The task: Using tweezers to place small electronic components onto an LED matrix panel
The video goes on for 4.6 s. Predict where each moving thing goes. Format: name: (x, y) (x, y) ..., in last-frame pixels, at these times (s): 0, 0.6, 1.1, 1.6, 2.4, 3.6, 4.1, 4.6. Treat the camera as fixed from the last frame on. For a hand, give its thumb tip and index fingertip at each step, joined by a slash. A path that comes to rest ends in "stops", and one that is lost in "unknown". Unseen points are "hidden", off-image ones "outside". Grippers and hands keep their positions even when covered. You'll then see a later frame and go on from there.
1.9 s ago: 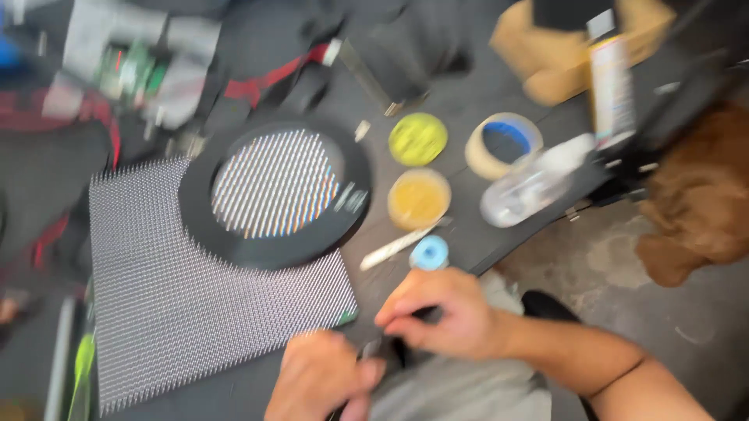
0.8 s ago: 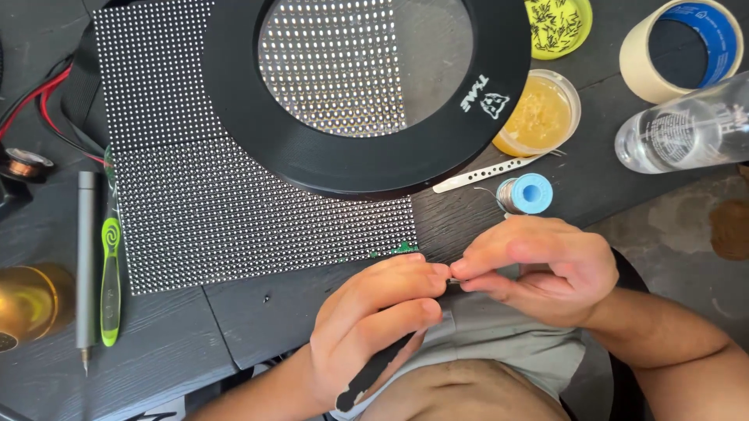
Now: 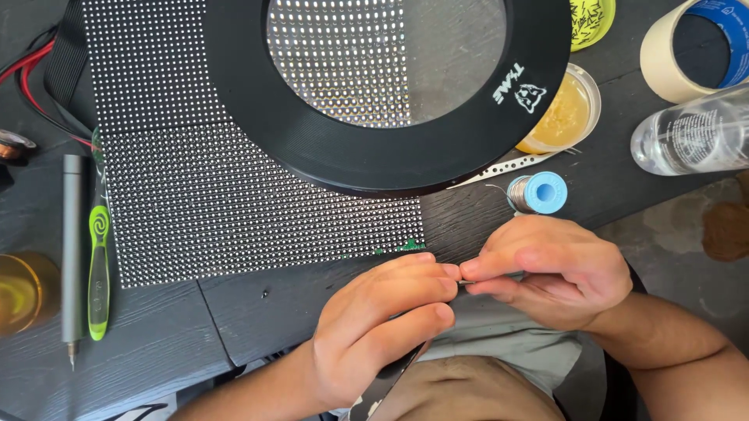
left hand: (428, 328)/(448, 309) (431, 324)/(447, 307) (438, 327)/(447, 310) (430, 330)/(448, 313) (434, 322)/(445, 308) (432, 326)/(450, 310) (436, 331)/(444, 311) (443, 323)/(446, 310)
right hand: (480, 292)/(517, 253) (476, 288)/(519, 259) (481, 297)/(496, 275) (476, 290)/(518, 263) (478, 289)/(476, 270) (477, 289)/(473, 274) stops

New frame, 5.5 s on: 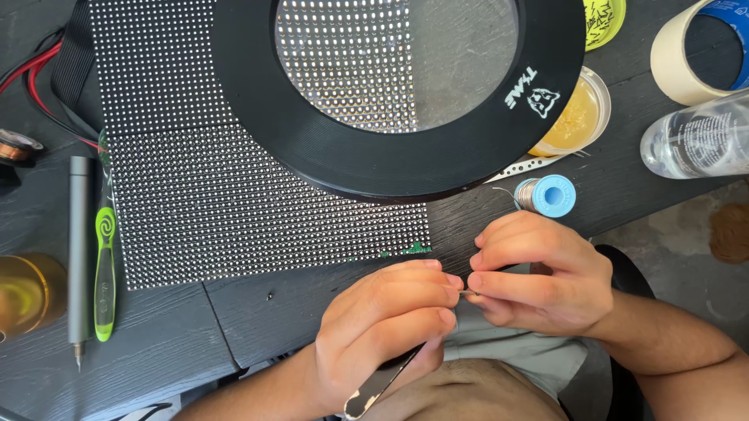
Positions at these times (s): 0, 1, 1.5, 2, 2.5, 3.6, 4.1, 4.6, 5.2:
left hand: (445, 325)/(447, 318) (446, 328)/(452, 323) (441, 328)/(451, 320) (443, 331)/(451, 321) (441, 332)/(449, 325) (451, 332)/(452, 326) (446, 332)/(451, 325) (451, 333)/(452, 327) (449, 340)/(454, 330)

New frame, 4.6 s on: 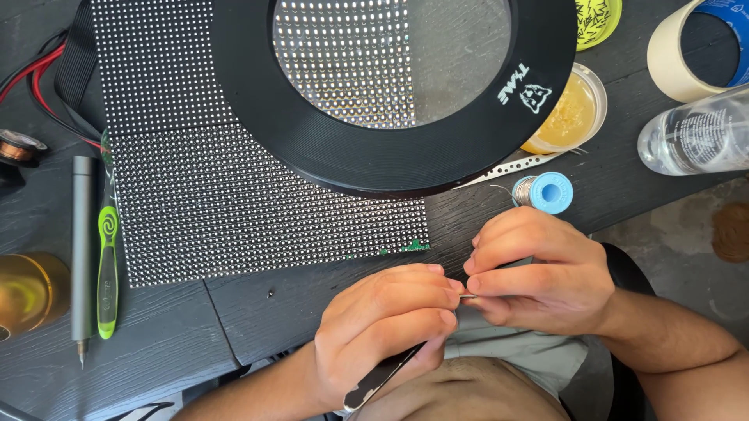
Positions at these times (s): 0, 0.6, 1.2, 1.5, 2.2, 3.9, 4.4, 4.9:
black metal tweezers: (404, 354) (406, 357) (398, 358) (392, 357) (377, 356) (175, 401) (217, 364) (270, 354)
left hand: (447, 326)/(448, 320) (445, 333)/(449, 323) (445, 329)/(444, 321) (440, 327)/(437, 321) (423, 322)/(419, 317) (206, 380)/(208, 376) (237, 339)/(235, 339) (293, 350)/(297, 338)
right hand: (478, 302)/(472, 283) (477, 300)/(472, 285) (477, 295)/(474, 284) (492, 274)/(474, 277) (489, 214)/(472, 211) unknown

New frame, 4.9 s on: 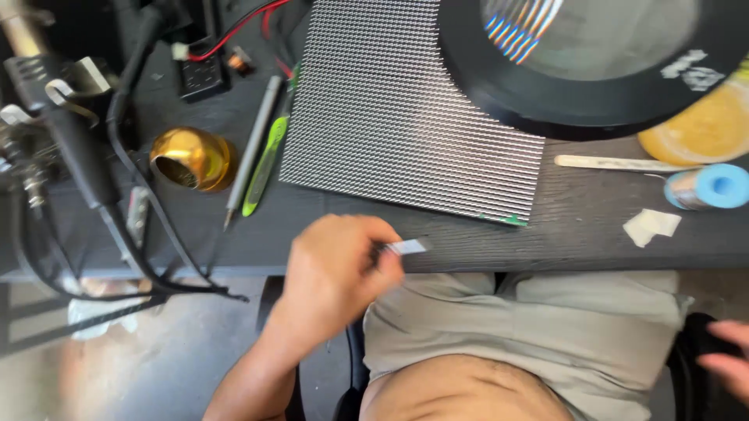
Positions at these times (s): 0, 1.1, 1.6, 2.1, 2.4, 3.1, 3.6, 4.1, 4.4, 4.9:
black metal tweezers: (376, 251) (541, 265) (496, 239) (512, 231) (510, 229) (510, 232) (509, 234) stops
left hand: (394, 254)/(399, 247) (571, 266)/(575, 249) (527, 249)/(537, 251) (547, 233)/(547, 222) (545, 229)/(543, 227) (546, 229)/(546, 227) (542, 231)/(545, 231) stops
right hand: (705, 360)/(715, 324) (583, 275)/(572, 273) (592, 237)/(584, 229) (581, 237)/(574, 226) stops

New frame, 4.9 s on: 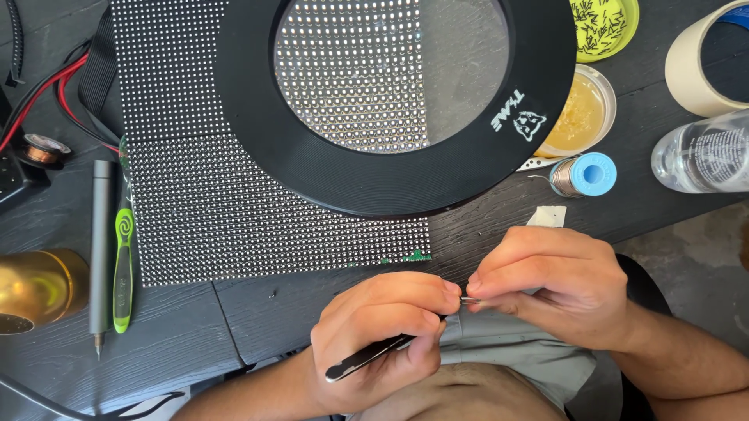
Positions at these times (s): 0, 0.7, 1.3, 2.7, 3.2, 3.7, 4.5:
black metal tweezers: (396, 340) (395, 340) (391, 344) (388, 346) (393, 350) (390, 353) (396, 358)

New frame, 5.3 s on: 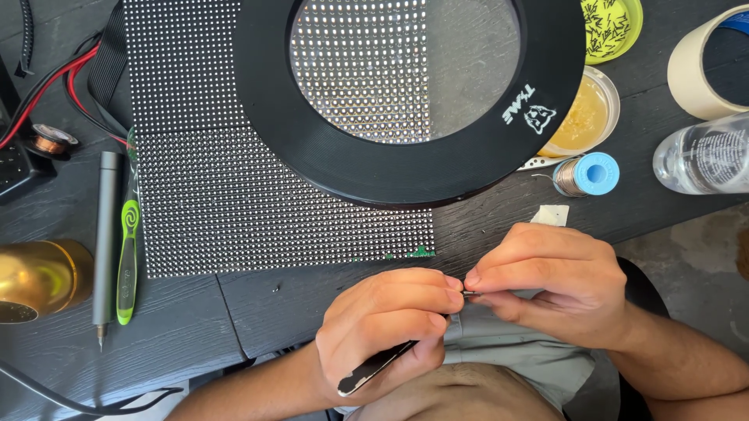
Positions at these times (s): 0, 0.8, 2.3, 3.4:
black metal tweezers: (404, 346) (397, 350) (389, 352) (468, 328)
left hand: (440, 331)/(438, 324) (436, 332)/(433, 327) (430, 329)/(423, 332) (467, 330)/(470, 332)
right hand: (485, 301)/(474, 283) (484, 298)/(475, 284) (523, 220)/(493, 216) outside

